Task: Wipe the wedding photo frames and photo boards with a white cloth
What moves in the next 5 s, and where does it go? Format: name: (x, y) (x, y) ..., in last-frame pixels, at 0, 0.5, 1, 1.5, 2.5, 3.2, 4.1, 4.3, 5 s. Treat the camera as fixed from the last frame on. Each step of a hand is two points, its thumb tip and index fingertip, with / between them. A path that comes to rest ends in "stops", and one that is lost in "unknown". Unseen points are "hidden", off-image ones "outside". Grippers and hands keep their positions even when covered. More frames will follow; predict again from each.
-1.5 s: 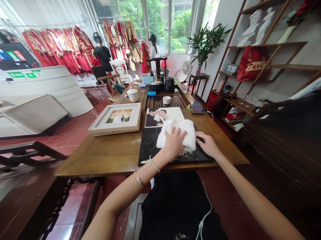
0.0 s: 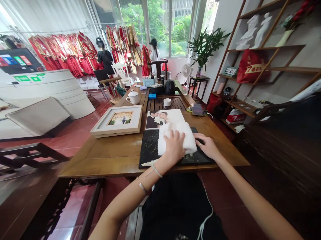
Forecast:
white cloth: (178, 138) (178, 157) (168, 131) (164, 150) (156, 132) (149, 165) (156, 133) (157, 136) (168, 156)
left hand: (185, 150)/(184, 137) (183, 173)/(185, 152) (171, 138)/(172, 129) (168, 164)/(171, 147) (160, 140)/(161, 130) (146, 184)/(157, 162) (160, 141)/(160, 130) (162, 143)/(162, 132) (174, 173)/(177, 151)

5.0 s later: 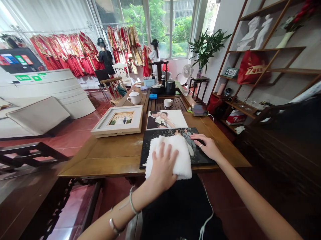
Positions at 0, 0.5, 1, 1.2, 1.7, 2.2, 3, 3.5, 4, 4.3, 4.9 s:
white cloth: (169, 157) (172, 134) (176, 149) (179, 160) (177, 146) (186, 130) (191, 160) (172, 136) (160, 145) (151, 156) (161, 137)
left hand: (175, 174)/(177, 152) (176, 143)/(177, 131) (183, 165)/(184, 146) (185, 180)/(188, 156) (182, 160)/(183, 142) (181, 136)/(188, 128) (203, 180)/(198, 154) (177, 145)/(176, 133) (160, 157)/(167, 142) (146, 169)/(158, 154) (161, 144)/(166, 134)

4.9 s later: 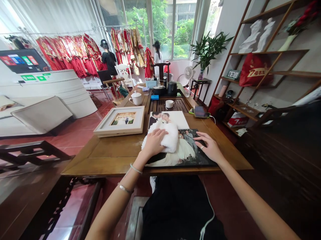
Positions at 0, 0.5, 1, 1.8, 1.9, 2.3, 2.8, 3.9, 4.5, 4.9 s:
white cloth: (162, 138) (158, 153) (134, 154) (119, 151) stops
dark wedding photo board: (180, 148) (180, 147) (179, 148) (179, 148) (179, 147) (181, 131) (173, 118) stops
left hand: (163, 145)/(168, 135) (154, 166)/(165, 150) (130, 167)/(139, 151) (154, 151)/(149, 144) (153, 151)/(149, 144) (166, 143)/(157, 128) (163, 133)/(154, 113) (108, 121)/(106, 121) (106, 123)/(105, 127) (104, 120)/(104, 121)
right hand: (196, 142)/(193, 140) (195, 141)/(195, 139) (196, 142)/(196, 138) (196, 141)/(200, 136) (197, 141)/(200, 136) (198, 126)/(202, 122) (186, 115)/(190, 111) (185, 116)/(184, 115) (138, 126)/(141, 128) (145, 123)/(147, 124)

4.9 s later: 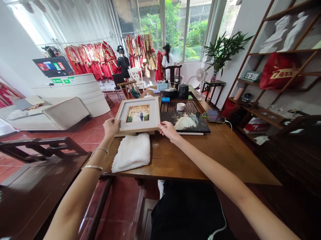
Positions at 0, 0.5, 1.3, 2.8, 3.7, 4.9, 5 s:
white cloth: (132, 151) (132, 151) (132, 151) (132, 151) (142, 157) stops
white-framed wedding photo with golden backdrop: (138, 114) (177, 133) (196, 165) (194, 154) stops
left hand: (120, 120)/(120, 121) (151, 143)/(148, 140) (169, 176)/(164, 171) (169, 160)/(166, 162) (138, 154)/(133, 150) (140, 176)/(141, 177) (140, 172)/(143, 169)
right hand: (158, 125)/(159, 126) (207, 145)/(203, 140) (232, 182)/(226, 178) (218, 153)/(216, 143) (215, 151)/(209, 145) stops

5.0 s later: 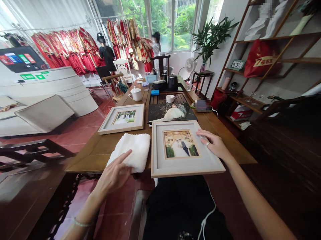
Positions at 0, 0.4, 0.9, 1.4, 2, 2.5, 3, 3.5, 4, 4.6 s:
white cloth: (130, 152) (130, 154) (127, 158) (156, 152) (158, 132) (158, 155) (158, 133) (157, 149) (158, 145) (160, 149)
left hand: (128, 168)/(132, 164) (124, 171)/(141, 149) (124, 176)/(131, 157) (152, 165)/(162, 146) (159, 143)/(164, 128) (155, 175)/(163, 149) (163, 142)/(163, 127) (158, 164)/(164, 142) (160, 157)/(165, 139) (157, 164)/(166, 144)
right hand: (201, 139)/(196, 134) (201, 139)/(195, 134) (201, 139)/(196, 134) (201, 139)/(196, 134) (203, 142)/(194, 137) (201, 141)/(191, 137) stops

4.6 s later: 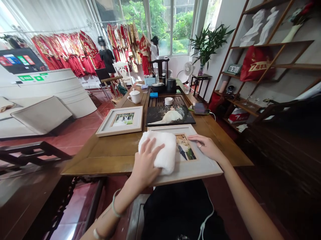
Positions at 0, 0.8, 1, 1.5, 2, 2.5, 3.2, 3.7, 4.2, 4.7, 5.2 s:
white cloth: (157, 151) (157, 135) (163, 130) (176, 160) (174, 155) (181, 131) (194, 169) (172, 181) (161, 140) (160, 131) (158, 149)
left hand: (155, 167)/(164, 147) (162, 143)/(165, 129) (168, 140)/(172, 125) (174, 172)/(188, 157) (179, 170)/(182, 145) (183, 138)/(191, 128) (194, 185)/(209, 166) (176, 205)/(186, 171) (164, 153)/(166, 137) (157, 135)/(165, 126) (151, 156)/(162, 144)

